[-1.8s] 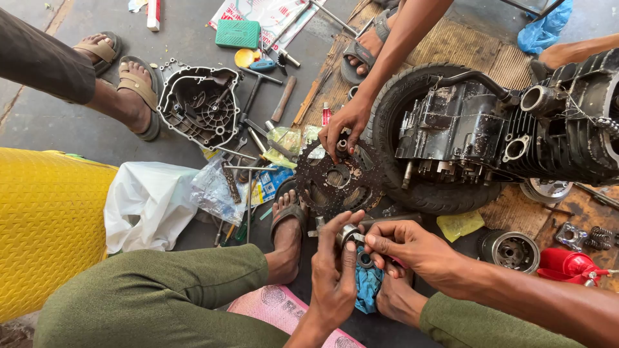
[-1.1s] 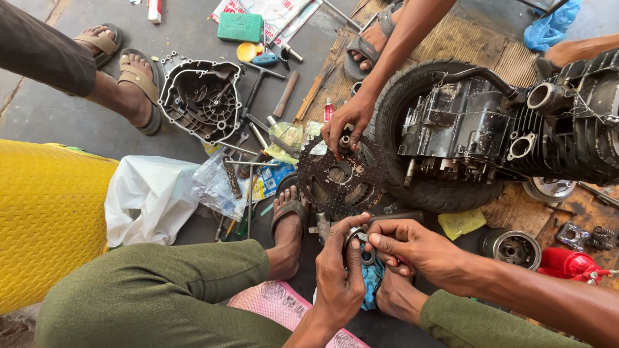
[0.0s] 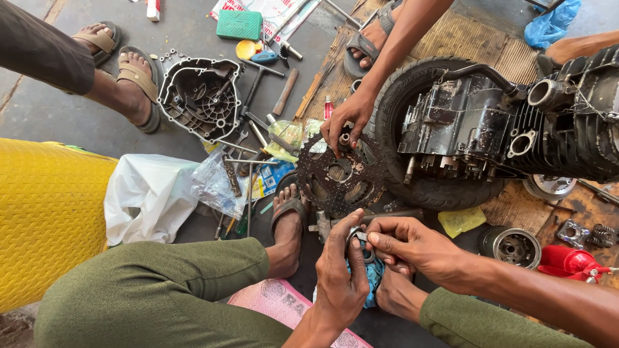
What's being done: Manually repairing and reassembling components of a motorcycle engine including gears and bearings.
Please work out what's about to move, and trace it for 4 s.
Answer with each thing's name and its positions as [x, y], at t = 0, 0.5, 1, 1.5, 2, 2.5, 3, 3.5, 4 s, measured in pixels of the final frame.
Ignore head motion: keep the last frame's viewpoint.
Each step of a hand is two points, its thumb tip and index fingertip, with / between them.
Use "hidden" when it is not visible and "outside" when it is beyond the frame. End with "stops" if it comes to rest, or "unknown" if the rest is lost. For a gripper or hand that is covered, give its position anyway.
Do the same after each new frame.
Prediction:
ball bearing: [355, 237] [352, 237] [353, 237] [337, 240] [347, 254] [358, 264] hidden hidden hidden
pink-handled blade: [379, 245] [374, 242] [374, 243] [379, 229] [382, 257] [379, 252] [380, 249] [396, 256] hidden
left hand: [355, 239]/[355, 214] [354, 236]/[352, 213] [353, 236]/[354, 215] [354, 233]/[352, 228] [372, 251]/[367, 250] [369, 259]/[370, 249] [368, 263]/[370, 236] [377, 281]/[383, 250] [359, 252]/[351, 247]
right hand: [371, 235]/[377, 253] [368, 236]/[365, 251] [367, 235]/[364, 251] [383, 225]/[372, 219] [377, 261]/[383, 241] [377, 257]/[389, 232] [384, 242]/[391, 216] [395, 265]/[397, 245] [561, 229]/[556, 226]

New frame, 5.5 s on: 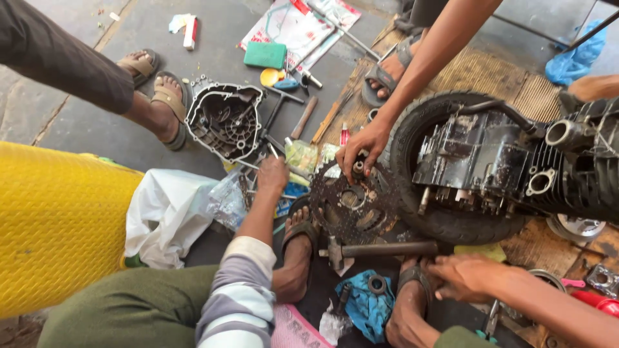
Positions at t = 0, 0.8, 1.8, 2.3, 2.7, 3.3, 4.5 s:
ball bearing: hidden [363, 200] [334, 184] [338, 189] [335, 196] [332, 192] hidden
black and yellow screwdriver: hidden [389, 209] [378, 208] [376, 206] [384, 219] [367, 216] [394, 293]
left hand: [286, 165]/[283, 164] [380, 192]/[383, 193] [316, 170]/[345, 166] [329, 176]/[346, 177] [320, 175]/[341, 186] [309, 179]/[332, 180] [266, 164]/[267, 168]
right hand: [437, 297]/[431, 268] [377, 221]/[376, 186] [397, 228]/[379, 195] [407, 225]/[377, 195] [398, 230]/[381, 208] [392, 242]/[362, 207] [403, 300]/[396, 280]

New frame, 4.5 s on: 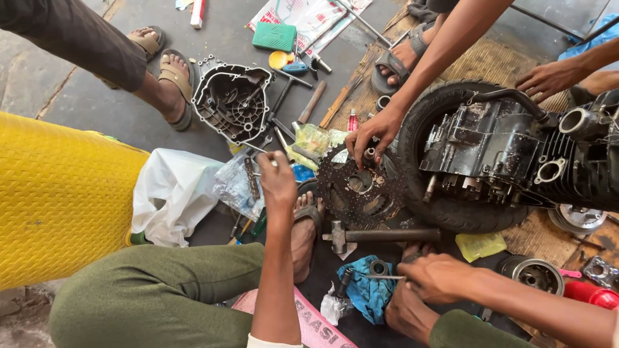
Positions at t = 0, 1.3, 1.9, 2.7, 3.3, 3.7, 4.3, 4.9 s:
black and yellow screwdriver: [404, 278] [348, 301] stops
hammer: [371, 236] [371, 236] [371, 236] [371, 236] [371, 236] [366, 240] [399, 259] [405, 153]
left hand: [277, 150]/[277, 154] [384, 140]/[386, 131] [387, 151]/[389, 132] [416, 233]/[390, 211] [377, 303]/[365, 290] [378, 299]/[372, 285] [382, 161]/[364, 119] [372, 158]/[370, 128]
right hand: [410, 287]/[402, 268] [434, 266]/[422, 245] [464, 271]/[455, 255] [451, 264]/[440, 245] [437, 274]/[423, 255] [395, 252]/[385, 227] [434, 275]/[419, 237] [402, 151]/[409, 176]

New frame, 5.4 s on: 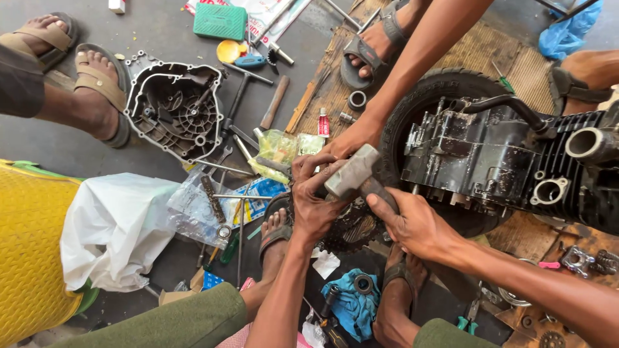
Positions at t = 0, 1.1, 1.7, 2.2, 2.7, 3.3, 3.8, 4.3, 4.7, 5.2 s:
right hand: [369, 200]/[380, 217] [365, 193]/[371, 210] [387, 209]/[378, 212] [382, 214]/[371, 208] [399, 198]/[396, 180] [384, 217]/[384, 217] [377, 216]/[388, 229] [376, 211]/[387, 230] [378, 217]/[380, 223] [377, 210]/[383, 217]

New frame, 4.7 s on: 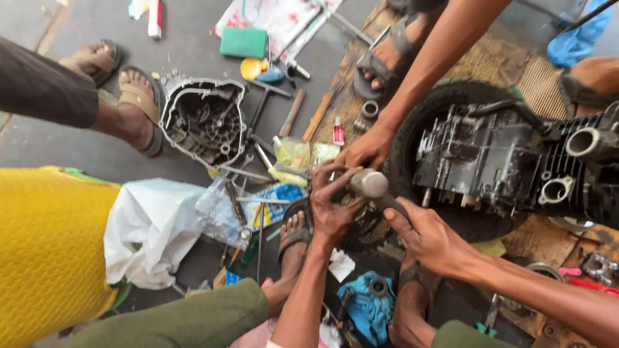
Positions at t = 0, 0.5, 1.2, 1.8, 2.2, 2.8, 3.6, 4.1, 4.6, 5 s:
hammer: [386, 203] [387, 197] [384, 197] [387, 197] [436, 210] [434, 219] [434, 225] [430, 225] [426, 231] [428, 226]
thick steel collar: [378, 287] [378, 287] [378, 287] [378, 287] [366, 278] [351, 266] [363, 178] [359, 167] [354, 154] [366, 168]
left hand: [369, 198]/[359, 169] [367, 195]/[356, 168] [366, 198]/[357, 173] [370, 195]/[357, 169] [400, 267]/[389, 261] [355, 283]/[354, 256] [352, 188]/[367, 152] [350, 184]/[351, 150] [363, 182]/[350, 152] [367, 189]/[362, 152]
right hand: [387, 211]/[389, 219] [386, 206]/[392, 214] [387, 208]/[397, 226] [389, 208]/[398, 224] [424, 229]/[428, 226] [423, 238]/[419, 217] [420, 236]/[421, 225] [424, 237]/[425, 231] [413, 240]/[418, 242] [417, 237]/[427, 242]

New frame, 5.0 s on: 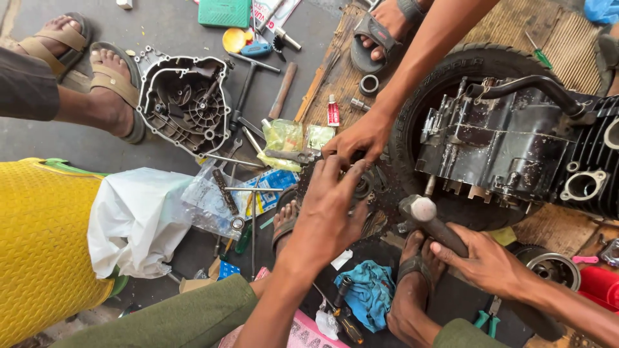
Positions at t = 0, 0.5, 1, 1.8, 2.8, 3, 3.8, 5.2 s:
hammer: [441, 232] [442, 235] [447, 235] [468, 268] [445, 238] [442, 240] [444, 236] [443, 241]
thick steel collar: [360, 186] [359, 178] [350, 172] hidden [304, 162] [345, 186] [350, 184] hidden
left hand: [365, 202]/[358, 160] [362, 196]/[356, 154] [363, 187]/[352, 149] [354, 126]/[351, 110] [332, 181]/[324, 139] [362, 201]/[352, 160] [368, 198]/[355, 159] [359, 311]/[373, 286]
right hand: [428, 246]/[440, 249] [430, 249]/[440, 251] [436, 248]/[441, 244] [458, 274]/[467, 259] [439, 251]/[442, 251] [435, 254]/[439, 254] [436, 251]/[443, 254] [435, 258]/[438, 252]

